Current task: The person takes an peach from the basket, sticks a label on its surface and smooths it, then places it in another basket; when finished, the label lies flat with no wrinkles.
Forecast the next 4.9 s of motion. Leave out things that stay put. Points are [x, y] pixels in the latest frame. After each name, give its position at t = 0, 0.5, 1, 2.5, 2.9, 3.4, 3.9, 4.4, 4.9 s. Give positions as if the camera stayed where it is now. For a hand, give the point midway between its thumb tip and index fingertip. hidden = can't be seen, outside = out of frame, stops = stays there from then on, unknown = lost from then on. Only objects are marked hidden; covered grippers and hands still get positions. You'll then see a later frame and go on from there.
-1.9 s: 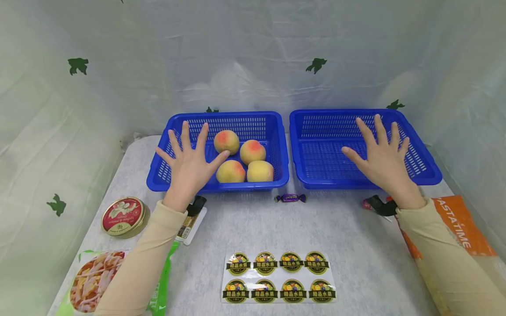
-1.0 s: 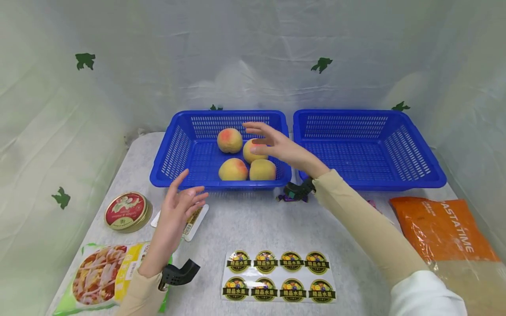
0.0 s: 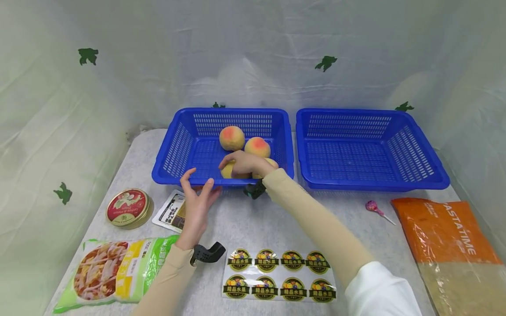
yellow-pink peach: [234, 169] [233, 162] [253, 157] [278, 221] stops
round black-and-gold fruit label: [317, 262] [317, 262] [317, 262] [317, 262] [317, 262] [317, 262] [316, 261] [313, 256] [287, 227]
left hand: [196, 175] [196, 178] [197, 180] [198, 177] [201, 181] [284, 272] [292, 284] [292, 283] [282, 255]
right hand: [219, 172] [218, 157] [244, 148] [272, 217] [282, 215] [305, 239] [308, 256] [305, 243] [279, 215]

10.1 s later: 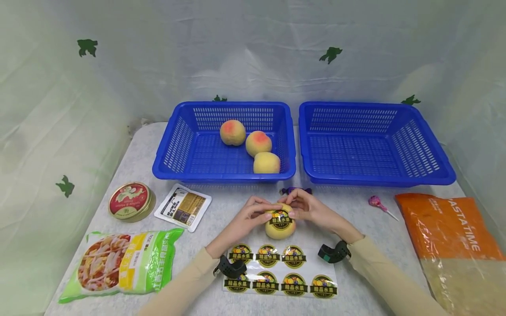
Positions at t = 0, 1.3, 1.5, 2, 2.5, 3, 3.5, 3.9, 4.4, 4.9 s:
yellow-pink peach: [280, 221] [316, 192] [326, 156] [337, 144] [340, 161] [349, 165] [337, 139] stops
round black-and-gold fruit label: [280, 219] [309, 190] [319, 153] [335, 138] hidden hidden hidden hidden hidden hidden
left hand: [268, 209] [307, 188] [318, 153] [334, 139] [332, 149] [332, 155] [292, 142] [236, 166] [215, 172] [214, 168]
right hand: [280, 209] [353, 177] [352, 177] [353, 177] [353, 176] [353, 177] [353, 178] [339, 172] [290, 141] [250, 147]

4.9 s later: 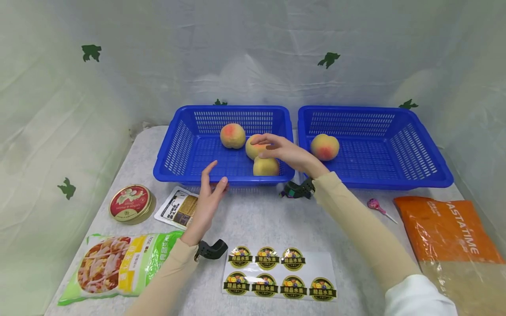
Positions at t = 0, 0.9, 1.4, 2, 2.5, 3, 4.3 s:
yellow-pink peach: [266, 167] [262, 166] [256, 154] [271, 164] [292, 198] [297, 220] [294, 222]
left hand: [214, 170] [215, 170] [215, 170] [214, 170] [215, 171] [215, 170] [258, 240]
right hand: [249, 149] [247, 168] [245, 150] [262, 157] [284, 196] [284, 219] [305, 227]

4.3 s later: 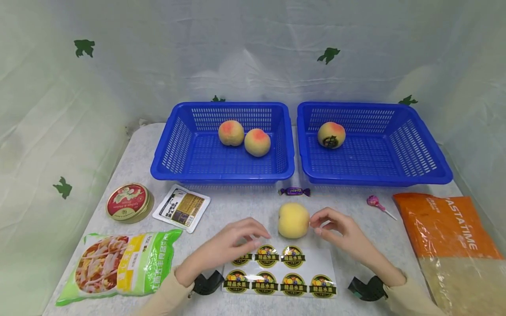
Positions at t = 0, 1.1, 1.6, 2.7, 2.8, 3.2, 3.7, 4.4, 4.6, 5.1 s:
round black-and-gold fruit label: [293, 257] [291, 265] [302, 231] [294, 218] stops
left hand: [258, 239] [269, 280] [273, 273] [287, 219] [287, 220] [285, 215] [287, 214] [285, 214] [284, 214] [283, 210]
right hand: [305, 225] [290, 262] [298, 222] [292, 211] [293, 211] [292, 220] [295, 216] [293, 207] stops

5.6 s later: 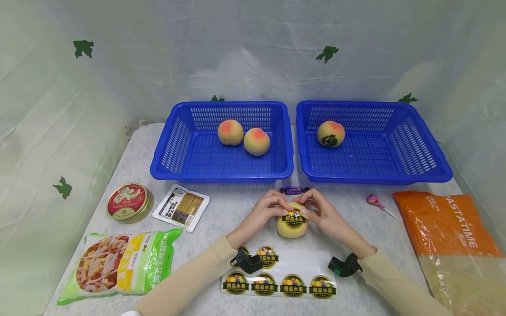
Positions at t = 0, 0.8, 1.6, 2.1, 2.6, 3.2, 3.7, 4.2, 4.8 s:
yellow-pink peach: [292, 220] [293, 221] [293, 221] [294, 220] [299, 213] [328, 149] [332, 152] [327, 161] [324, 163]
round black-and-gold fruit label: [293, 218] [294, 218] [295, 218] [296, 220] [300, 210] [328, 144] [336, 147] [333, 160] [327, 162]
left hand: [282, 209] [283, 219] [291, 216] [298, 226] [301, 211] [330, 144] [336, 151] [329, 160] [297, 129]
right hand: [293, 206] [290, 207] [333, 186] [353, 178] stops

